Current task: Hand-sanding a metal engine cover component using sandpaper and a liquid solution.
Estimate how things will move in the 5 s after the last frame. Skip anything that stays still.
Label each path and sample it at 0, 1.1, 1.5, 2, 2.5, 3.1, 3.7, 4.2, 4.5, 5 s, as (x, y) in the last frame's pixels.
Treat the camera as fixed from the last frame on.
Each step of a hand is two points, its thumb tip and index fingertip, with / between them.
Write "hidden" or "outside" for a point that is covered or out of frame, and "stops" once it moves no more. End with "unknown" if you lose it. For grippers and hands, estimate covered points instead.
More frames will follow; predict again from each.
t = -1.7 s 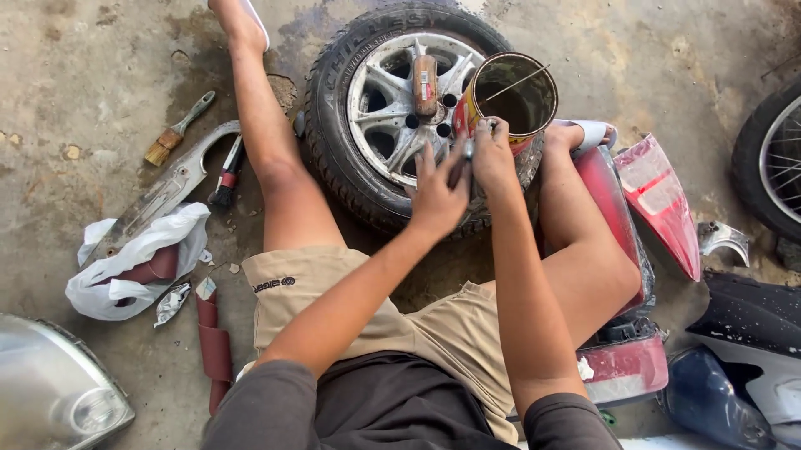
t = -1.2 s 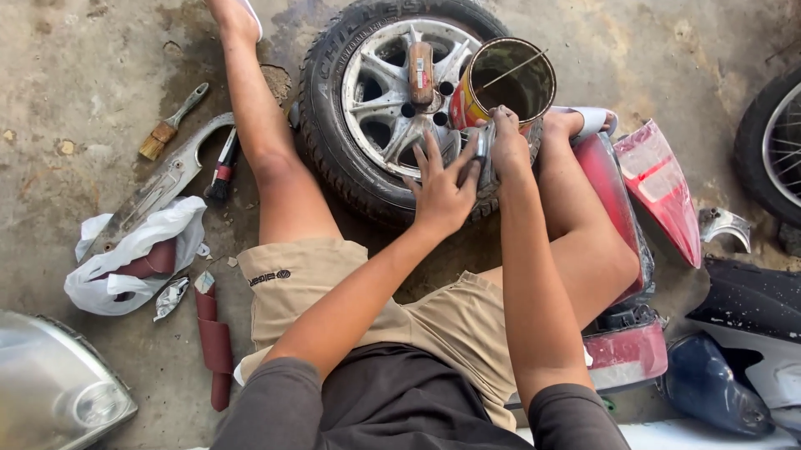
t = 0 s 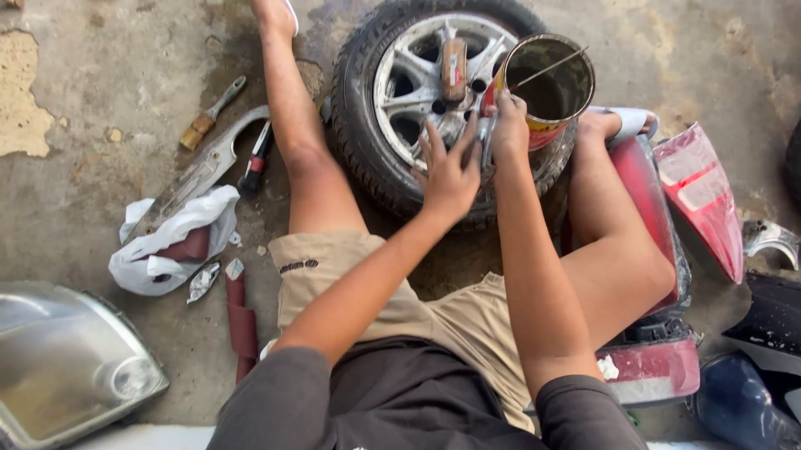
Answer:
silver metal engine cover: (482, 153) (498, 151) (496, 149) (496, 153) (465, 182) (487, 153) (500, 145) (510, 160) (520, 167) (516, 180)
folded piece of dark red sandpaper: (469, 155) (483, 165) (479, 187) (482, 181) (474, 185) (463, 190) (468, 178) (478, 173) (491, 176) (471, 170)
left hand: (478, 143)/(473, 112) (492, 154)/(492, 121) (491, 184)/(491, 145) (495, 178)/(495, 143) (479, 124)/(471, 89) (480, 185)/(460, 143) (487, 178)/(471, 134) (503, 174)/(489, 135) (513, 180)/(502, 140) (490, 164)/(496, 153)
right hand: (503, 88)/(504, 94) (525, 97)/(515, 103) (533, 94)/(516, 99) (523, 100)/(517, 94) (491, 117)/(486, 115) (516, 101)/(506, 97) (530, 95)/(518, 97) (548, 108)/(537, 115) (556, 119)/(543, 125) (571, 149)/(551, 145)

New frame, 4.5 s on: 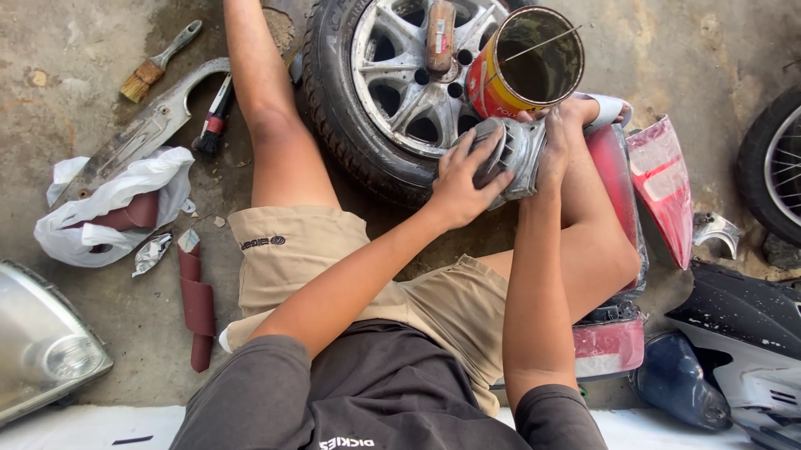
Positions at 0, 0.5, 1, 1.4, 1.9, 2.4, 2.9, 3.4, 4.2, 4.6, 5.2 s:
silver metal engine cover: (514, 157) (509, 171) (504, 171) (521, 173) (523, 177) (491, 173) (466, 163) (449, 181) (464, 181) (478, 176) (491, 160)
folded piece of dark red sandpaper: (487, 167) (466, 160) (486, 188) (503, 181) (498, 176) (477, 158) hidden hidden hidden hidden hidden
left hand: (510, 173)/(501, 129) (487, 155)/(495, 142) (510, 186)/(513, 166) (523, 182)/(525, 145) (512, 170)/(525, 147) (500, 150)/(503, 122) (467, 124)/(476, 98) (462, 113)/(468, 79) (463, 105)/(478, 80) (478, 121)/(500, 82) (476, 135)/(512, 87)
right hand: (558, 110)/(543, 115) (568, 143)/(549, 137) (568, 147)/(552, 139) (569, 151)/(555, 146) (573, 143)/(557, 141) (533, 125)/(532, 125) (492, 108)/(494, 107) (470, 133)/(475, 128) (490, 126)/(493, 122) (507, 116)/(506, 115) (524, 108)/(517, 98)

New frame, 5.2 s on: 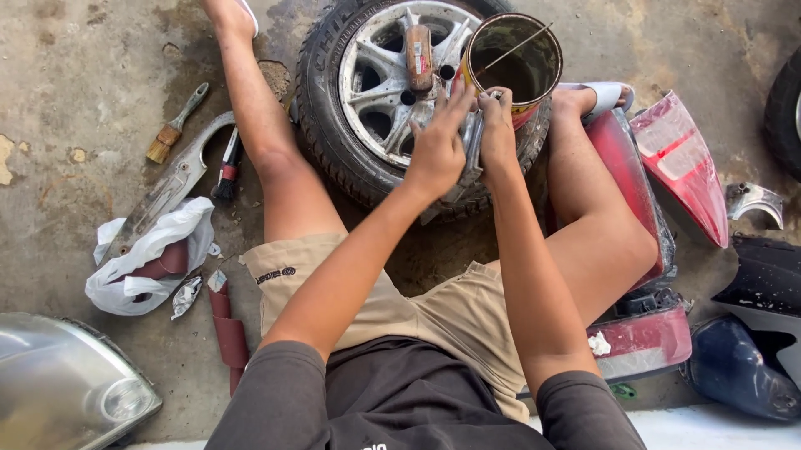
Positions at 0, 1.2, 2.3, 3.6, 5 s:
silver metal engine cover: (468, 157) (456, 169) (431, 174) (443, 134) (464, 163)
left hand: (450, 137)/(473, 86) (454, 113)/(465, 65) (443, 97)/(429, 90) (428, 119)/(435, 108) (461, 113)/(453, 93)
right hand: (488, 103)/(481, 96) (475, 105)/(470, 95) (442, 115)/(441, 103) (474, 55)/(498, 60) (479, 84)/(466, 101)

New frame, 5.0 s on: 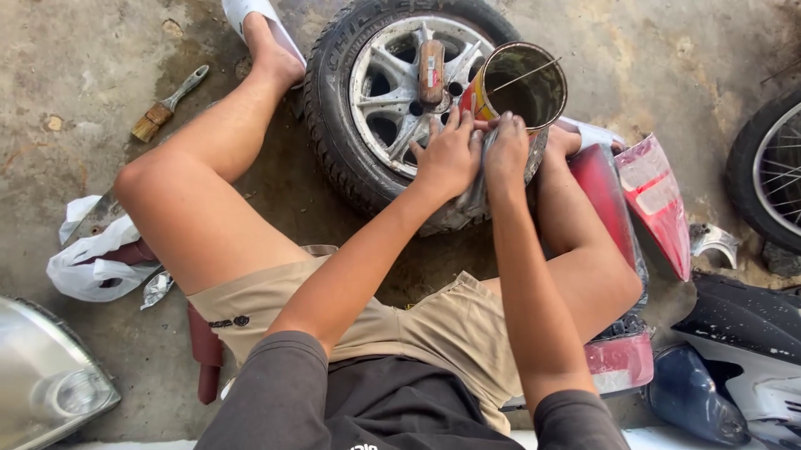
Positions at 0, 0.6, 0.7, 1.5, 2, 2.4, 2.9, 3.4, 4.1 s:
silver metal engine cover: (473, 183) (475, 166) (477, 164) (484, 183) (491, 176) (490, 181) (491, 182) (479, 177) (474, 167)
left hand: (477, 135)/(469, 115) (466, 147)/(462, 116) (466, 140)/(466, 111) (493, 125)/(489, 100) (502, 204)/(477, 152) (498, 215)/(479, 164) (491, 197)/(470, 155) (478, 154)/(480, 123) (469, 150)/(472, 119)
right hand: (497, 110)/(481, 124) (509, 98)/(495, 108) (515, 96)/(499, 106) (526, 121)/(507, 130) (538, 123)/(520, 131) (541, 135)/(523, 141) (520, 135)/(521, 127) (498, 116)/(484, 132) (502, 104)/(487, 116)

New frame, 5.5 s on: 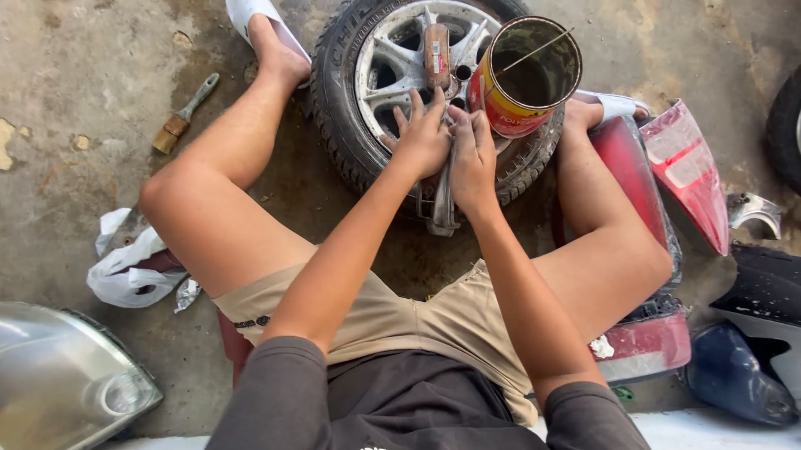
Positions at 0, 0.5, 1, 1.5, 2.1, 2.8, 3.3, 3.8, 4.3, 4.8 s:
silver metal engine cover: (443, 185) (476, 174) (481, 173) (468, 183) (483, 162) (478, 168) (477, 167) (480, 165) (485, 144) (480, 142)
folded piece of dark red sandpaper: hidden hidden hidden hidden (457, 190) (444, 179) (431, 167) (446, 195) (462, 149) (456, 142)
left hand: (443, 125)/(440, 88) (472, 136)/(472, 95) (480, 137)/(485, 90) (472, 127)/(472, 76) (479, 184)/(452, 153) (455, 164)/(457, 158) (438, 172)/(446, 169) (451, 193)/(455, 175) (476, 149)/(473, 125) (466, 143)/(469, 122)
right hand: (460, 116)/(447, 127) (497, 102)/(484, 117) (504, 109)/(491, 115) (500, 120)/(489, 120) (515, 105)/(511, 109) (508, 112)/(503, 113) (515, 111)/(510, 112) (521, 109)/(515, 109) (514, 78)/(503, 88) (512, 84)/(500, 91)

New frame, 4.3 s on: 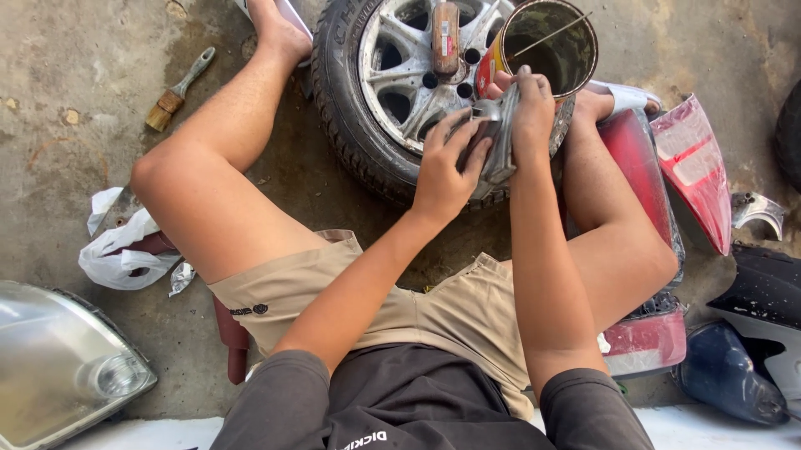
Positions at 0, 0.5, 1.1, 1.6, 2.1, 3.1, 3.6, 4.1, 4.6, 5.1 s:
silver metal engine cover: (496, 140) (489, 138) (481, 122) (486, 125) (485, 134) (462, 131) (490, 129) (492, 120) (476, 123) (475, 141)
folded piece of dark red sandpaper: (473, 146) (467, 139) (461, 143) (465, 149) (472, 165) (452, 149) (470, 136) (474, 146) (453, 137) (454, 135)
left hand: (488, 147)/(485, 121) (477, 140)/(481, 118) (476, 140)/(485, 109) (479, 147)/(484, 122) (490, 159)/(490, 131) (470, 135)/(470, 105) (491, 121)/(489, 95) (490, 146)/(495, 112) (470, 128)/(466, 102) (471, 127)/(471, 102)
right hand: (529, 72)/(517, 82) (525, 77)/(512, 84) (518, 59)/(508, 66) (514, 65)/(502, 70) (524, 75)/(502, 95) (486, 60)/(471, 73) (515, 70)/(499, 79) (532, 57)/(501, 69) (517, 50)/(477, 83) (502, 49)/(473, 83)

